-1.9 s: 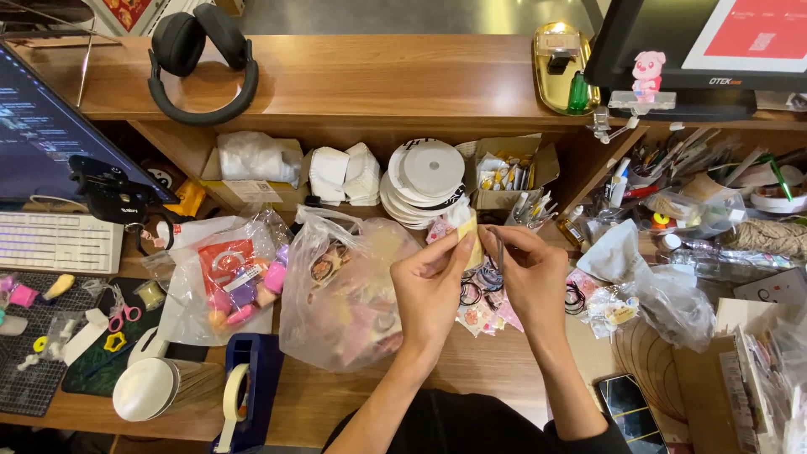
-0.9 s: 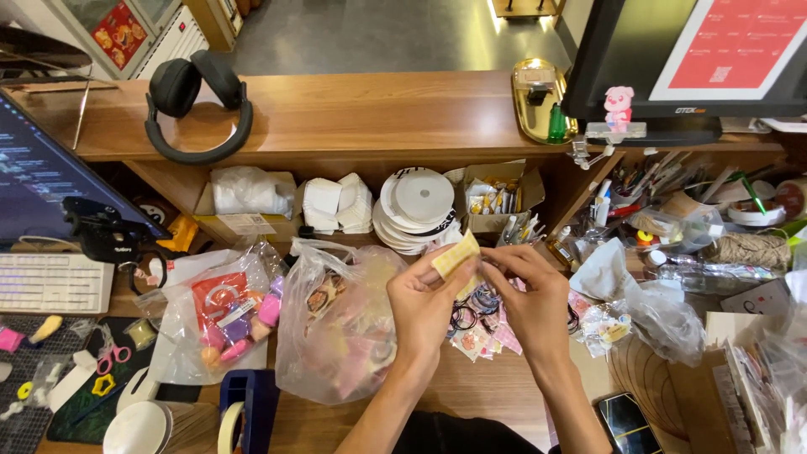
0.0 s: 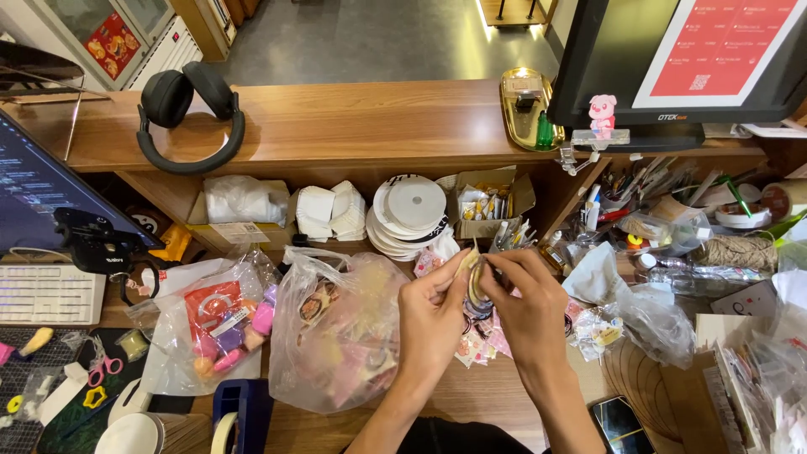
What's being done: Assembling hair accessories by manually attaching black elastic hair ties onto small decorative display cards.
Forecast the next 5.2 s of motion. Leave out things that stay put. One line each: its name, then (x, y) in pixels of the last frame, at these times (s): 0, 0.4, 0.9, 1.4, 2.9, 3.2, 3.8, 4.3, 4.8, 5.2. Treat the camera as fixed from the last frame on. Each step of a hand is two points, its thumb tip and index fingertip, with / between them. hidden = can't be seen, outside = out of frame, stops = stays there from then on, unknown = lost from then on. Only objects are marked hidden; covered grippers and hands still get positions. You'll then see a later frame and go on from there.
yellow checkered packet: (473, 275) (465, 275) (453, 288) (448, 275) (464, 284) (468, 269) (475, 267) (485, 261) (477, 266) (474, 272)
gray hair ties: (480, 282) (511, 267) (522, 272) (502, 287) (503, 278) (504, 270) hidden hidden hidden hidden
left hand: (470, 275)/(471, 247) (453, 276)/(452, 244) (477, 274)/(469, 256) (476, 282)/(461, 253) (495, 297)/(486, 267) (494, 286)/(478, 256) (491, 272)/(477, 252) (467, 263)/(462, 246) (496, 303)/(477, 261) (478, 270)/(470, 257)
right hand: (483, 262)/(483, 255) (507, 264)/(510, 255) (517, 264)/(513, 261) (481, 277)/(479, 260) (472, 301)/(474, 283) (478, 263)/(477, 266) (478, 306)/(471, 268) (466, 272)/(462, 257) (494, 262)/(524, 223) (529, 245)/(519, 251)

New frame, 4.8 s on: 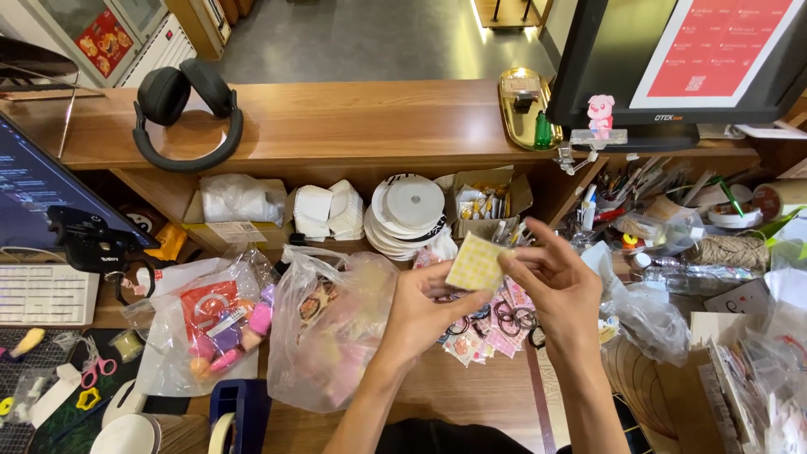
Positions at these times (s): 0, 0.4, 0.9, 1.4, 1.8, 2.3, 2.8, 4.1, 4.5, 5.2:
yellow checkered packet: (477, 265) (473, 270) (480, 270) (479, 266) (474, 269) (432, 294) hidden hidden hidden hidden
yellow checkered packet: hidden hidden hidden hidden hidden hidden (462, 346) (482, 291) (456, 282) (451, 286)
translucent plastic bag of packets: (329, 330) (329, 330) (329, 330) (329, 330) (329, 330) (329, 330) (357, 312) (325, 355) (311, 358) (311, 358)
left hand: (495, 301)/(476, 259) (477, 268)/(469, 256) (484, 271)/(476, 254) (490, 272)/(478, 251) (472, 264)/(467, 260) (436, 280)/(429, 276) (317, 284)/(316, 269) (285, 391)/(263, 388) (464, 289)/(456, 280) (451, 293)/(452, 293)
right hand: (494, 260)/(523, 222) (528, 243)/(518, 250) (508, 258)/(510, 253) (500, 252)/(508, 247) (504, 250)/(518, 233) (447, 284)/(451, 276) (470, 341)/(478, 331) (495, 291)/(483, 289) (468, 296)/(454, 295) (460, 307)/(456, 301)

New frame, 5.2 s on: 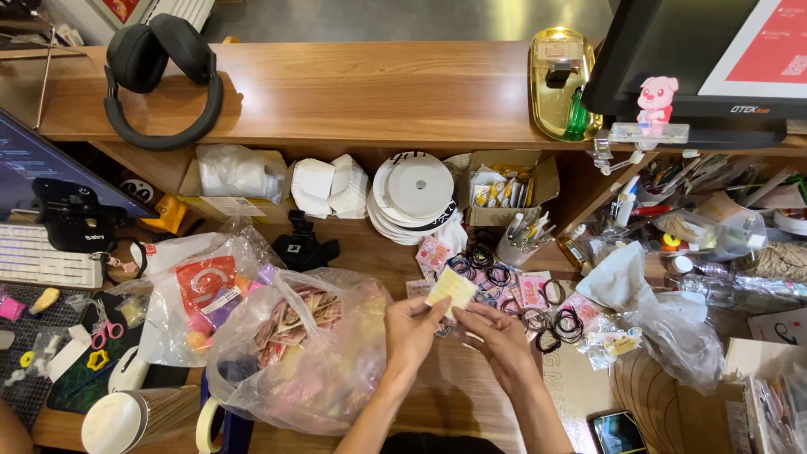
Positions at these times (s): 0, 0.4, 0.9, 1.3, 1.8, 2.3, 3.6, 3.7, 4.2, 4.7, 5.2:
yellow checkered packet: (451, 291) (454, 294) (437, 309) (439, 315) (432, 303) (402, 303) (423, 283) (433, 286) (438, 312) (429, 314) (451, 296)
beige hair ties: hidden hidden hidden hidden hidden hidden (498, 263) (486, 269) (487, 291) (473, 317) (493, 302)
left hand: (450, 302)/(451, 300) (453, 300)/(463, 293) (445, 311)/(450, 295) (447, 310)/(453, 291) (430, 302)/(434, 286) (399, 302)/(402, 289) (446, 272)/(432, 254) (457, 278)/(439, 253) (477, 328)/(454, 270) (480, 334)/(471, 287) (473, 306)/(464, 274)
right hand: (459, 316)/(457, 306) (459, 309)/(456, 281) (451, 314)/(446, 300) (453, 306)/(448, 302) (450, 297)/(446, 291) (429, 298)/(424, 292) (485, 281)/(486, 270) (466, 283)/(477, 270) (459, 289)/(477, 281) (448, 321)/(449, 312) (469, 292)/(464, 292)

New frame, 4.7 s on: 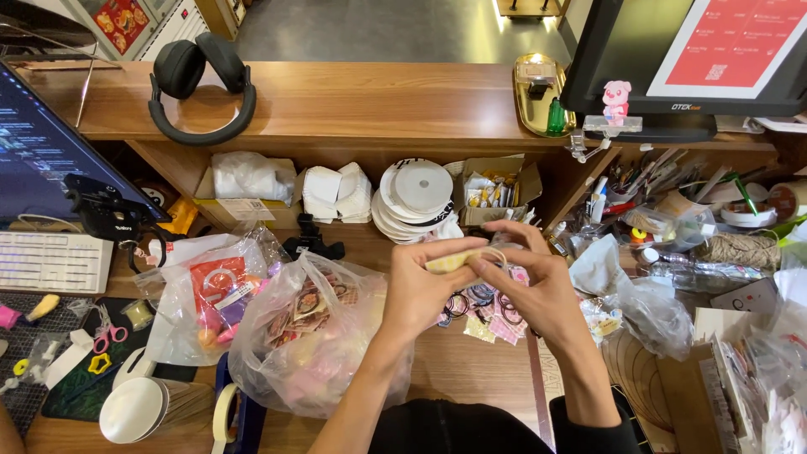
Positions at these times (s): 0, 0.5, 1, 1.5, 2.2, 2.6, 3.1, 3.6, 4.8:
yellow checkered packet: (454, 261) (471, 247) (475, 242) (489, 237) (477, 255) (478, 249) (481, 249) (477, 246) hidden
beige hair ties: (492, 260) (507, 246) hidden hidden hidden hidden hidden hidden hidden
left hand: (498, 273)/(488, 237) (491, 252)/(479, 233) (493, 256)/(480, 232) (478, 242)/(471, 228) (482, 252)/(474, 233) (479, 254)/(478, 233) (481, 256)/(481, 233) (470, 236)/(478, 232) (301, 304)/(301, 302)
right hand: (471, 264)/(471, 259) (487, 240)/(482, 242) (487, 250)/(477, 254) (472, 252)/(465, 247) (503, 243)/(517, 215) (519, 233)/(513, 230) (507, 237)/(504, 232) (507, 238)/(524, 210) (494, 325)/(499, 314)

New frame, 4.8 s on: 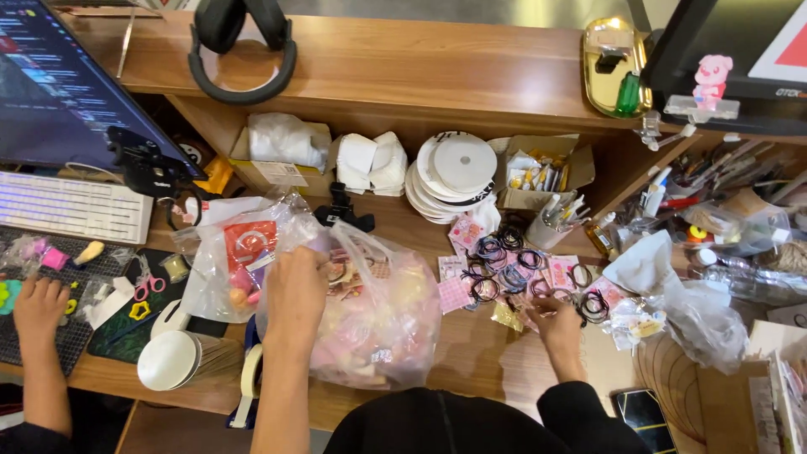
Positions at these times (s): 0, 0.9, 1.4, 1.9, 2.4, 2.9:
yellow checkered packet: (507, 315) (520, 294) (540, 195) (519, 220) (512, 221) (516, 251)
dark hair ties: hidden hidden hidden (558, 236) (556, 248) (538, 240)
left hand: (331, 272)/(331, 270) (466, 300)/(462, 292) (480, 215)/(497, 243) (492, 245)/(462, 212) (505, 235)/(486, 218) (509, 237)/(510, 239)
right hand: (524, 310)/(529, 300) (506, 311)/(510, 307) (499, 260)/(506, 247) (538, 234)/(551, 226) (546, 227)/(541, 236) (520, 243)/(531, 229)

